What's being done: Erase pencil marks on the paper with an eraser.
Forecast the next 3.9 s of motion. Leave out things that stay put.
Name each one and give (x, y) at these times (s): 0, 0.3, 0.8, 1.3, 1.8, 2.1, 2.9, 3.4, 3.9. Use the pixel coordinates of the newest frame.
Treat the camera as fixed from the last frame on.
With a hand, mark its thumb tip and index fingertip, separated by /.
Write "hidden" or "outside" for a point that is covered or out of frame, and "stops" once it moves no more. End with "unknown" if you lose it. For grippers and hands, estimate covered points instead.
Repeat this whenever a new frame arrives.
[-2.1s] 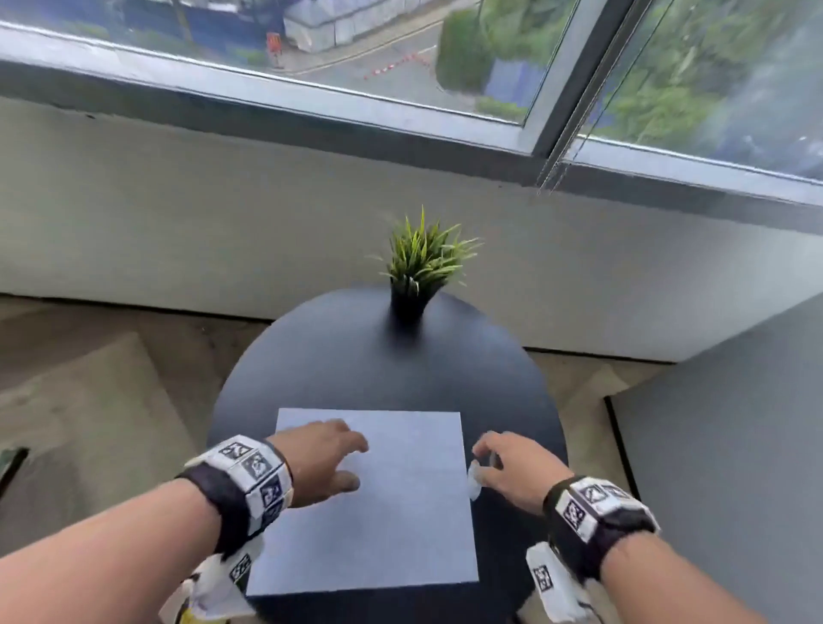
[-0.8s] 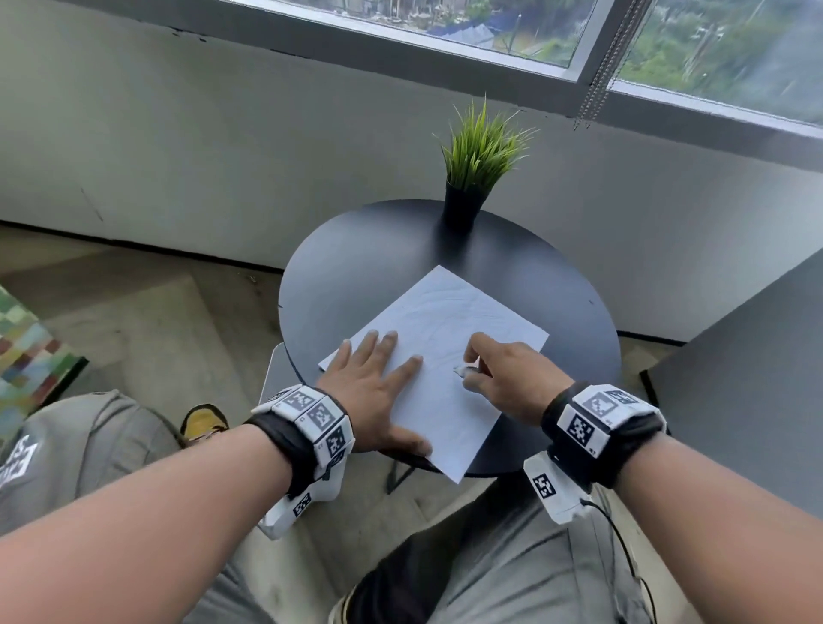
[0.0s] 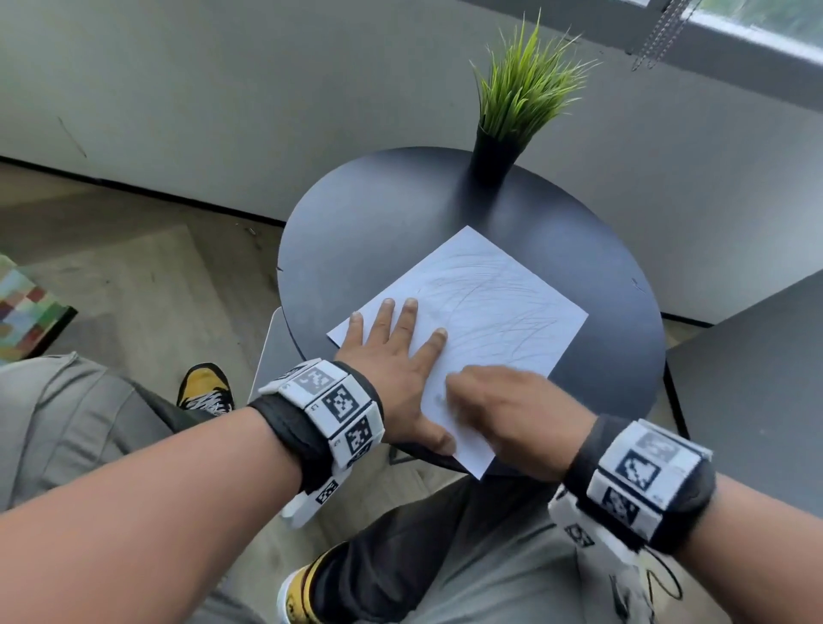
small white eraser: hidden hidden (499, 360) (514, 350) (501, 367) (500, 363) (493, 399) (469, 434) (534, 372)
left hand: (456, 444)/(440, 325) (455, 442)/(439, 324) (457, 443)/(462, 336) (462, 418)/(467, 339) (450, 429)/(480, 339) (451, 435)/(486, 343) (455, 436)/(493, 343) (457, 436)/(494, 343) (478, 436)/(496, 343)
right hand: (466, 419)/(464, 411) (469, 434)/(466, 422) (502, 359)/(521, 364) (520, 354)/(528, 353) (503, 370)/(512, 372) (506, 365)/(514, 366) (495, 402)/(512, 406) (485, 445)/(493, 446) (533, 371)/(546, 376)

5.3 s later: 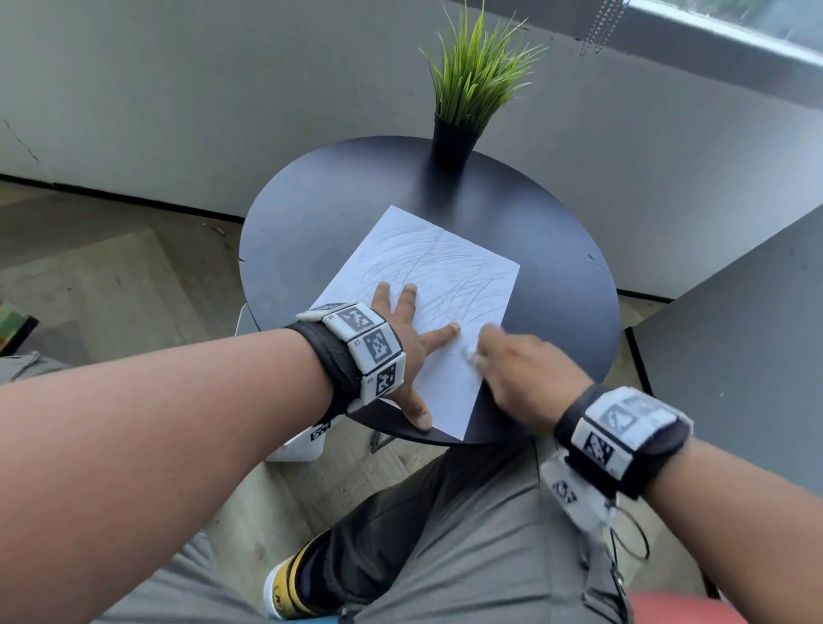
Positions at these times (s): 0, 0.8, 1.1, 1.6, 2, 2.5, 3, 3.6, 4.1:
white sheet of paper with pencil marks: (415, 309) (415, 309) (408, 326) (399, 333) (399, 335) (399, 332) (399, 334) (399, 334) (401, 341)
small white eraser: (471, 355) (492, 332) (488, 331) (479, 323) (453, 361) (469, 314) (440, 339) (487, 288) (480, 302)
left hand: (429, 425)/(457, 318) (437, 424)/(457, 325) (435, 375)/(453, 311) (439, 394)/(471, 297) (439, 396)/(470, 300) (440, 397)/(459, 292) (439, 396)/(455, 290) (443, 392)/(463, 290) (441, 380)/(466, 275)
right hand: (471, 356)/(494, 360) (497, 331)/(517, 334) (490, 330)/(508, 332) (485, 326)/(498, 324) (466, 370)/(473, 362) (474, 316)/(489, 315) (461, 353)/(456, 342) (493, 283)/(497, 295) (478, 297)/(491, 298)

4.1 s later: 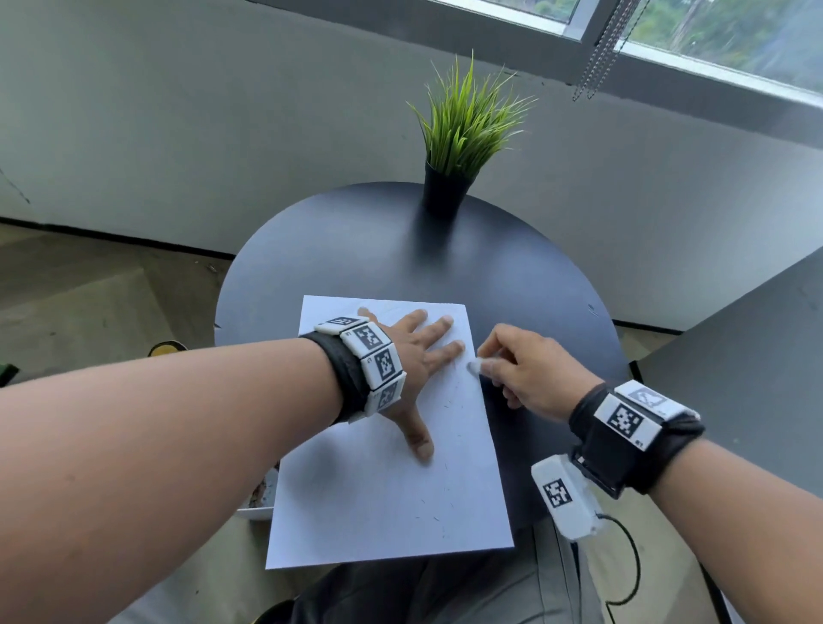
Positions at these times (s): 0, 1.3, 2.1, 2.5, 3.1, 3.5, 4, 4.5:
white sheet of paper with pencil marks: (388, 412) (389, 414) (398, 391) stops
small white eraser: (475, 368) (457, 382) (438, 453) (444, 461) (452, 466) (434, 441) (418, 423) (396, 477)
left hand: (432, 462)/(459, 335) (430, 458)/(465, 337) (424, 470)/(453, 343) (421, 472)/(453, 343) (423, 472)/(451, 344) (392, 506)/(422, 363) stops
right hand: (472, 362)/(486, 363) (456, 378)/(469, 376) (446, 449)/(449, 443) (453, 452)/(454, 445) (454, 466)/(460, 456) (433, 438)/(454, 434) (418, 419)/(428, 414) (394, 475)/(408, 465)

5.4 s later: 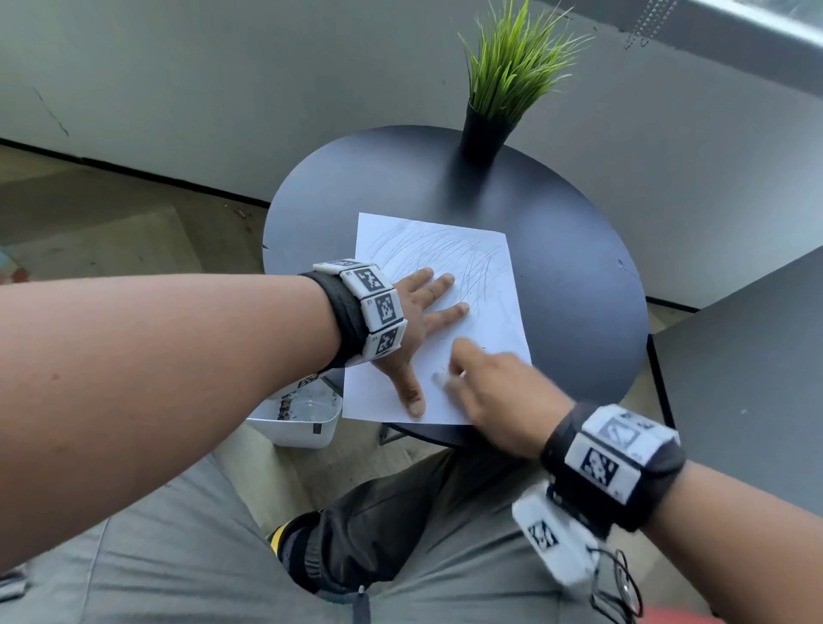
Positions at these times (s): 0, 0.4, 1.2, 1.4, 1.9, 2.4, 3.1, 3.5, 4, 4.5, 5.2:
white sheet of paper with pencil marks: (438, 313) (437, 319) (438, 341) (438, 341) (438, 341) (438, 341) (438, 341) (442, 349) (434, 376) stops
small white eraser: (442, 381) (481, 335) (450, 337) (452, 332) (424, 380) (481, 323) (465, 349) (491, 322) (442, 381) (471, 315) (458, 340)
left hand: (419, 413)/(462, 297) (430, 386)/(435, 279) (416, 417)/(439, 295) (416, 415)/(441, 293) (414, 417)/(446, 297) (419, 415)/(453, 301) (420, 416)/(453, 300) (438, 399)/(454, 309) (416, 404)/(459, 293) (411, 399)/(461, 292) (408, 400)/(460, 292)
right hand: (440, 380)/(462, 380) (480, 331)/(500, 337) (452, 339)/(468, 333) (455, 330)/(472, 328) (433, 387)/(447, 378) (480, 322)/(506, 324) (466, 349)/(493, 348) (493, 322)/(514, 326) (452, 382)/(466, 377) (483, 326)/(483, 320) (466, 345)/(474, 341)

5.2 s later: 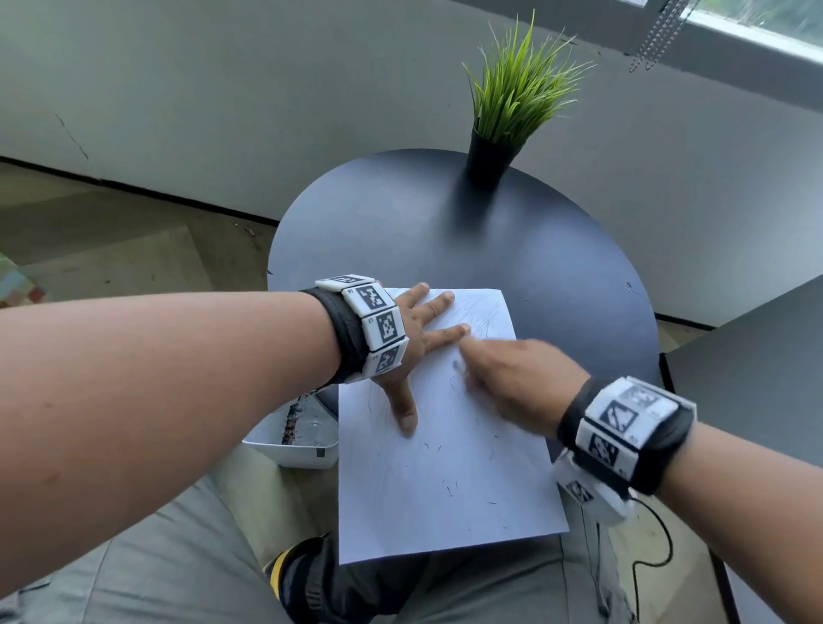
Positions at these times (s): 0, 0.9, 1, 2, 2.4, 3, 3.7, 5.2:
white sheet of paper with pencil marks: (435, 405) (422, 398) (423, 401) (423, 401) (423, 401) (423, 401) (431, 416) (427, 430)
small white eraser: (462, 368) (459, 403) (476, 375) (497, 343) (502, 335) (492, 327) (478, 365) (445, 373)
left hand: (411, 429)/(465, 318) (450, 434)/(471, 316) (451, 433)/(472, 315) (456, 440)/(474, 318) (458, 440)/(472, 319) (459, 440)/(464, 314) (455, 415)/(464, 321) (433, 419)/(457, 305)
right hand: (470, 373)/(479, 369) (479, 411)/(485, 406) (489, 378)/(500, 378) (509, 351)/(521, 347) (506, 335)/(524, 337) (499, 327)/(514, 328) (477, 365)/(502, 367) (473, 386)/(462, 377)

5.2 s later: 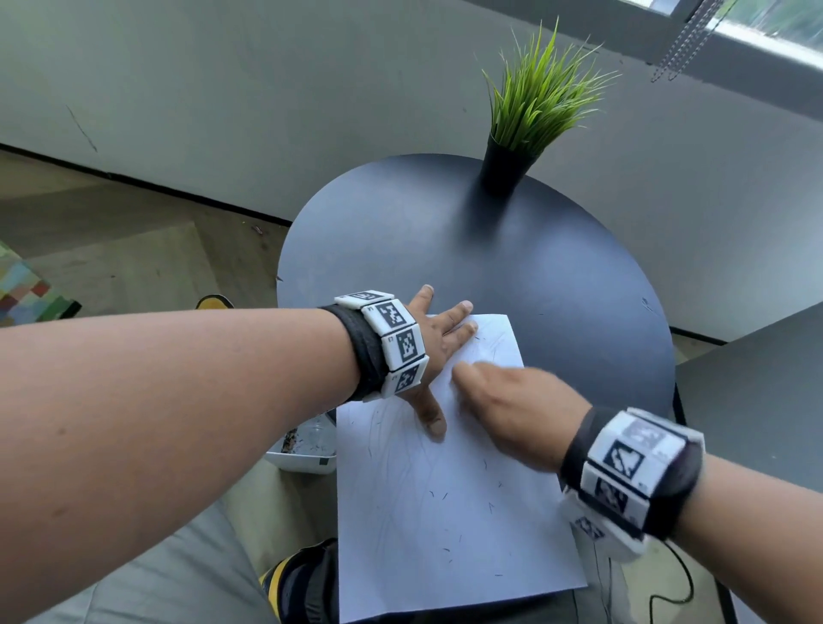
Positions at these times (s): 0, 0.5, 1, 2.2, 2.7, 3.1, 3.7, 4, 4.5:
white sheet of paper with pencil marks: (438, 444) (438, 444) (438, 444) (438, 444) (438, 444) (438, 444) (438, 444) (447, 439) (457, 427)
small white eraser: (457, 389) (489, 351) hidden hidden (496, 361) (497, 355) (494, 340) (491, 355) (467, 376)
left hand: (443, 437)/(469, 317) (442, 441)/(478, 323) (438, 441)/(478, 324) (456, 449)/(485, 332) (455, 450)/(482, 332) (454, 450)/(484, 332) (457, 446)/(487, 328) (458, 442)/(480, 323) (443, 433)/(471, 313)
right hand: (486, 403)/(475, 394) (507, 361)/(510, 357) (486, 383)/(466, 365) (499, 426)/(494, 419) (508, 369)/(514, 365) (510, 363)/(512, 359) (501, 343)/(513, 343) (496, 358)/(508, 358) (483, 387)/(483, 378)

